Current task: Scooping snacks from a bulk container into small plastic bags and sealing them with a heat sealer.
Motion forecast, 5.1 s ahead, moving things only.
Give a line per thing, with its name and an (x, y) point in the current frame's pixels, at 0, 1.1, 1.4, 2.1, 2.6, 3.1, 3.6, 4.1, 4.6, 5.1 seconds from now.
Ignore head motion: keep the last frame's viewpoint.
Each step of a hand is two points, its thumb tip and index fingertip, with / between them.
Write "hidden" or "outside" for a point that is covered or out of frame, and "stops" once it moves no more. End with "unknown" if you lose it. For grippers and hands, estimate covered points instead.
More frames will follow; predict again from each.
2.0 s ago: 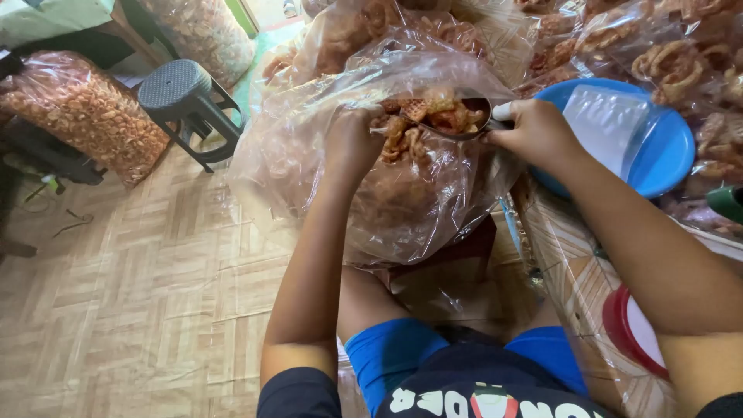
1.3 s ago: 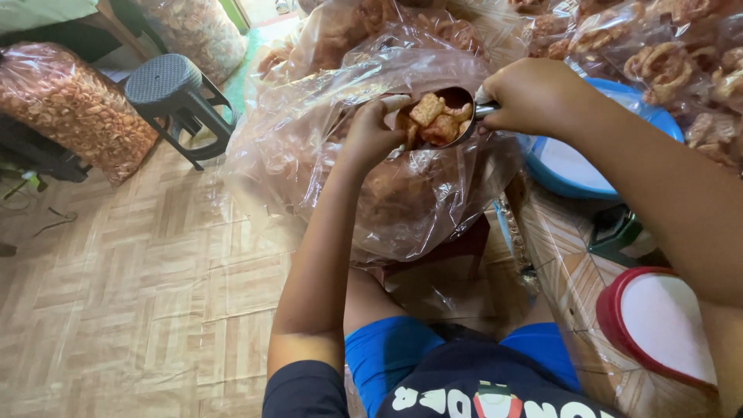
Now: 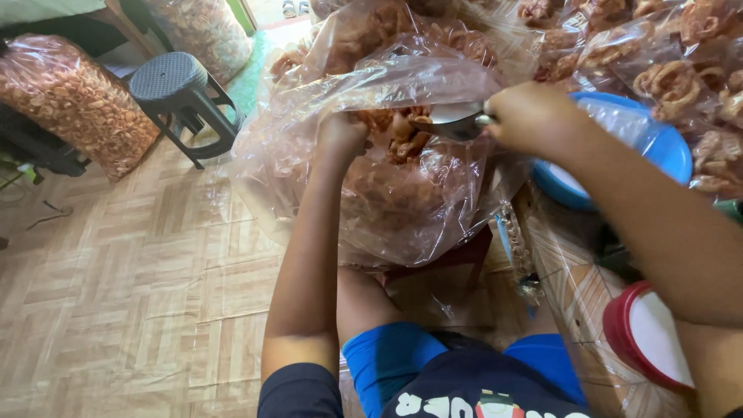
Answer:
metal scoop: (455, 120) (393, 137) stops
small clear plastic bag: (374, 134) (400, 136) (445, 151) (497, 212) (417, 241) (356, 232) (365, 231) (373, 220) (384, 207) (331, 216)
pale snack piece: hidden hidden hidden hidden hidden hidden hidden (386, 120) (388, 202) (323, 201)
left hand: (359, 132)/(370, 134) (384, 117)/(401, 88) (443, 128)/(416, 54) (503, 216)/(502, 164) (425, 286)/(420, 231) (356, 249)/(348, 210) (365, 248)/(354, 209) (382, 241)/(365, 198) (401, 238)/(377, 187) (352, 242)/(328, 207)
right hand: (493, 132)/(498, 144) (427, 144)/(418, 98) (439, 94)/(416, 9) (497, 159)/(482, 85) (438, 156)/(427, 127) (386, 153)/(375, 151) (382, 159)/(380, 158) (395, 118)/(384, 72) (403, 162)/(386, 101) (403, 153)/(389, 144)

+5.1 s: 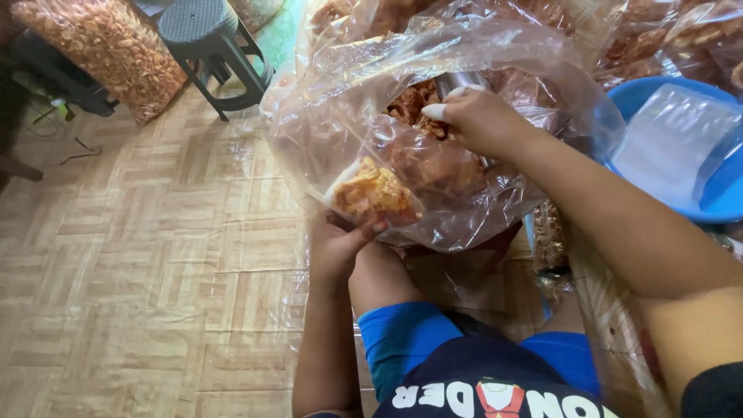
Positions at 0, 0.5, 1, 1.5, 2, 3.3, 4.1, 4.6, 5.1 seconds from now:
small clear plastic bag: (374, 192) (368, 197) (474, 190) (615, 247) outside outside outside outside outside
left hand: (394, 222)/(371, 181) (386, 230)/(362, 190) (483, 236)/(462, 165) (617, 290)/(639, 206) outside outside outside (670, 207)/(662, 174) (727, 247)/outside
right hand: (452, 128)/(437, 116) (437, 120)/(441, 113) (579, 142)/(573, 44) (726, 266)/(673, 226) outside outside outside outside outside

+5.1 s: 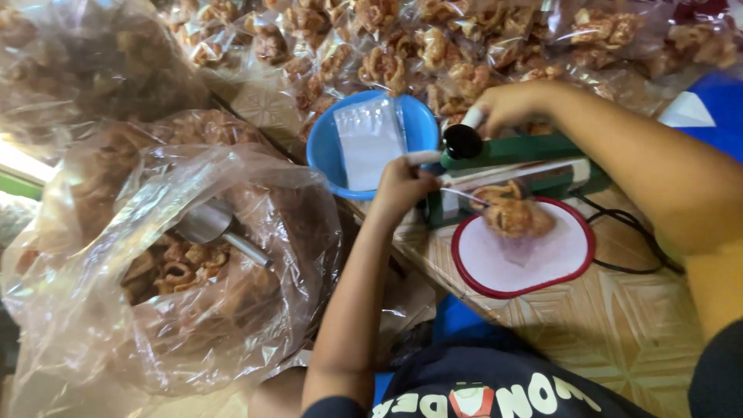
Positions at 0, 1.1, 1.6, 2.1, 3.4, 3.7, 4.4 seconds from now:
small clear plastic bag: (511, 211) (511, 211) (511, 211) (532, 211) hidden hidden hidden
green heat sealer: (517, 168) (523, 176) (520, 171) (530, 161) (504, 177) stops
left hand: (442, 184)/(443, 165) (487, 124)/(474, 127) (488, 107)/(470, 128) (487, 103)/(473, 131) (389, 166)/(381, 153) (392, 189)/(384, 167) (383, 167)/(365, 130)
right hand: (489, 143)/(473, 138) (502, 140)/(502, 137) (549, 144)/(547, 125) (604, 201)/(588, 171) unknown

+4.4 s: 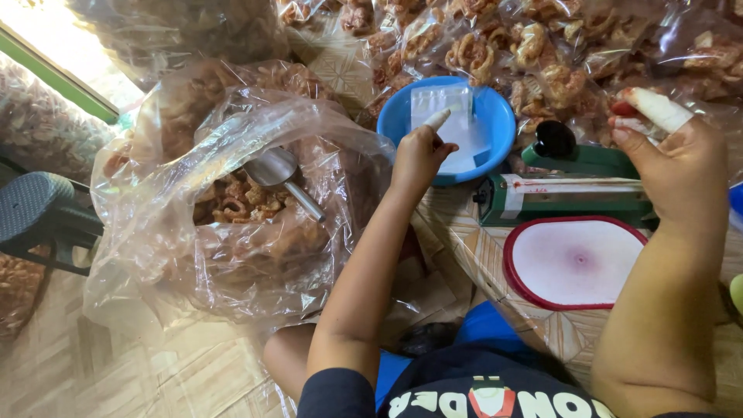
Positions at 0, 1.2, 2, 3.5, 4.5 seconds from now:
metal scoop: (275, 168) (275, 168) (275, 168) (289, 167) (286, 185)
small clear plastic bag: (446, 130) (430, 235) (409, 247) (232, 339) (250, 249)
left hand: (455, 149)/(446, 109) (416, 239)/(402, 178) (408, 248)/(395, 241) (200, 362)/(185, 328) (248, 251)/(254, 253)
right hand: (616, 127)/(629, 98) (448, 215)/(452, 165) (414, 226)/(397, 198) (325, 152)/(318, 154) (311, 175)/(323, 173)

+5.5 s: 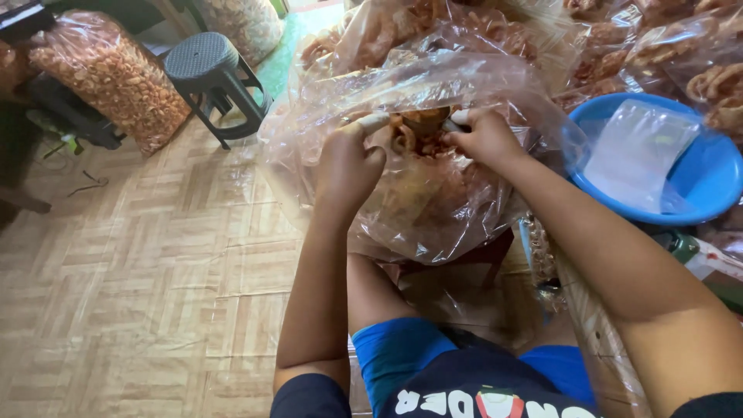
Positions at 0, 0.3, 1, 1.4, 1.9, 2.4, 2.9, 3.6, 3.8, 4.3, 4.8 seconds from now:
metal scoop: (432, 121) (452, 116) (490, 116) (474, 118) (462, 119) (451, 112) (449, 118) (445, 131) stops
small clear plastic bag: (389, 157) (373, 124) (428, 135) (429, 138) (428, 129) (396, 127) (400, 139) (423, 138) (426, 136) (430, 133) (459, 126)
left hand: (378, 150)/(389, 119) (361, 104)/(349, 69) (425, 140)/(440, 104) (430, 139)/(441, 99) (415, 140)/(426, 113) (397, 134)/(389, 128) (403, 141)/(399, 117) (411, 164)/(406, 114) (418, 158)/(411, 113) (422, 140)/(426, 89) (462, 88)/(465, 28)
right hand: (446, 140)/(450, 121) (485, 143)/(485, 123) (547, 131)/(533, 108) (531, 117)/(539, 118) (510, 102)/(505, 115) (488, 127)/(491, 136) (408, 146)/(418, 129) (448, 123)/(457, 91) (442, 118)/(453, 88) (439, 121)/(442, 81) (472, 103)/(488, 44)

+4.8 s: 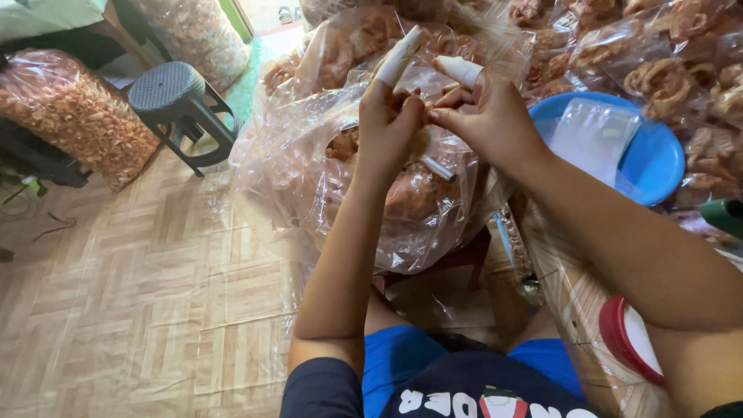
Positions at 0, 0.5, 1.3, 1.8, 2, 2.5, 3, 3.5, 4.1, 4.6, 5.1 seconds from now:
small clear plastic bag: (418, 137) (422, 159) (467, 161) (464, 174) (465, 186) (456, 204) (476, 204) (398, 227) (325, 244) (364, 234) (474, 220)
long flat snack piece: hidden hidden hidden hidden hidden hidden hidden hidden hidden (398, 155) (567, 159)
left hand: (416, 101)/(412, 46) (414, 111)/(411, 62) (436, 138)/(403, 72) (461, 169)/(443, 91) (479, 175)/(464, 118) (471, 212)/(471, 147) (463, 230)/(480, 166) (386, 243)/(380, 185) (327, 275)/(306, 223) (368, 259)/(344, 201) (473, 254)/(461, 179)
right hand: (426, 115)/(435, 59) (450, 150)/(422, 109) (459, 136)/(450, 118) (466, 129)/(456, 81) (469, 143)/(454, 99) (486, 165)/(455, 122) (490, 154)/(478, 103) (457, 144)/(448, 117) (357, 165)/(351, 154) (423, 166)/(436, 156) (578, 146)/(547, 69)

